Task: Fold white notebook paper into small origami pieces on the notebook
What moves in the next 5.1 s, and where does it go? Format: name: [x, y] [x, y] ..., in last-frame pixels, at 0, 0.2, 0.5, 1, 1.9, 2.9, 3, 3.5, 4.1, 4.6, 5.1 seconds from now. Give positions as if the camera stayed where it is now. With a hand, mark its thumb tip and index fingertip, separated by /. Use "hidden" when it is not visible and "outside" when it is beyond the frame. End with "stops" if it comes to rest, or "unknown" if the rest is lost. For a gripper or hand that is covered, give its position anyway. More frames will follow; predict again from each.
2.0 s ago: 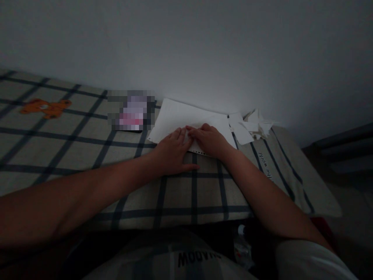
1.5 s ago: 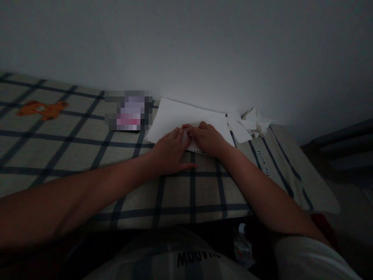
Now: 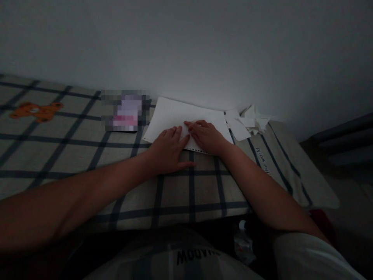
left hand: [195, 164]/[188, 134] [196, 159]/[189, 133] [195, 157]/[191, 132] [186, 141]/[187, 131] [186, 142]/[185, 136] [192, 159]/[191, 135] stops
right hand: [191, 132]/[184, 124] [191, 133]/[184, 124] [192, 134]/[183, 125] [192, 132]/[183, 123] [196, 130]/[187, 122] [199, 131]/[192, 130] [198, 131]/[190, 129] [197, 131]/[190, 121] [196, 130]/[197, 117] [201, 129]/[203, 114] [205, 128]/[199, 120]

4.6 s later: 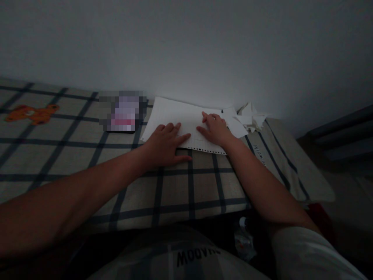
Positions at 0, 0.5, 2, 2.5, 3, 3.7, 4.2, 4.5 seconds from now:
white folded sheet of notebook paper: [188, 128] [189, 129] [191, 136] [193, 124] [180, 135] [193, 126] [186, 132] [189, 134]
left hand: [191, 159]/[189, 135] [190, 158]/[189, 135] [187, 160]/[188, 139] [163, 110]/[164, 125] [179, 124]/[181, 131] [176, 131]/[181, 112] [179, 138]/[183, 123] [183, 146]/[186, 143]
right hand: [199, 128]/[200, 113] [203, 127]/[197, 119] [199, 132]/[193, 129] [216, 109]/[206, 119] [194, 126]/[188, 125] [208, 120]/[204, 120] [193, 143]/[191, 141] [192, 143]/[196, 144]

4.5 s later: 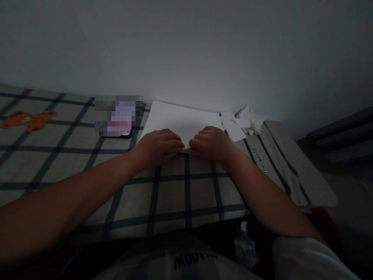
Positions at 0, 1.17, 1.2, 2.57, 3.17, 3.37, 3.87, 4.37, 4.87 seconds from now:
left hand: [180, 150]/[184, 148] [174, 136]/[180, 127] [177, 140]/[183, 132] [191, 161]/[188, 139] [194, 169]/[191, 144] stops
right hand: [189, 148]/[194, 148] [195, 135]/[194, 138] [195, 135]/[194, 138] [197, 134]/[197, 136] stops

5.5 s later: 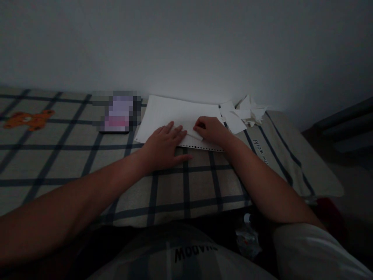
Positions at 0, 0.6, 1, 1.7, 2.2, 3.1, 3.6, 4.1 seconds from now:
white folded sheet of notebook paper: [189, 132] [189, 132] [189, 133] [187, 133] [188, 133] [188, 133] [190, 133] [188, 124]
left hand: [191, 156]/[185, 131] [189, 155]/[187, 131] [188, 154]/[186, 130] [187, 155]/[187, 130] [187, 155]/[186, 131] [186, 153]/[186, 130] [179, 132]/[180, 128] [170, 121]/[171, 125]
right hand: [195, 128]/[195, 130] [197, 128]/[195, 130] [197, 129]/[196, 130] [192, 135]/[189, 138] [195, 138]/[195, 143] [196, 140]/[192, 136] [201, 128]/[198, 129] [193, 151]/[187, 106]

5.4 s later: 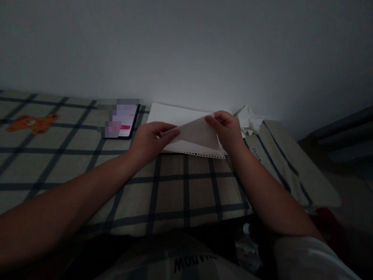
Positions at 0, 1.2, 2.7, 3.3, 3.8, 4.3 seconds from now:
white folded sheet of notebook paper: [194, 134] [184, 139] [182, 139] [182, 139] stops
left hand: [177, 130]/[177, 131] [176, 145]/[175, 139] [172, 137]/[166, 136] [173, 138]/[165, 137] [182, 151]/[185, 147] [196, 172]/[191, 147]
right hand: [204, 117]/[206, 122] [193, 142]/[192, 139] [193, 134]/[192, 136] stops

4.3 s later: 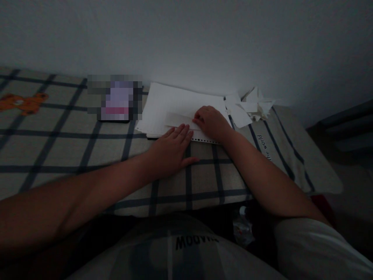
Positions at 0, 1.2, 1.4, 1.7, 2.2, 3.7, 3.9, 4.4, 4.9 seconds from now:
right hand: [195, 119]/[193, 122] [195, 120]/[194, 122] [195, 120]/[194, 122] [194, 120]/[194, 122] [195, 119]/[194, 122] [192, 129]/[186, 132] [191, 130]/[187, 134] [201, 129]/[201, 134] [209, 128]/[209, 135]

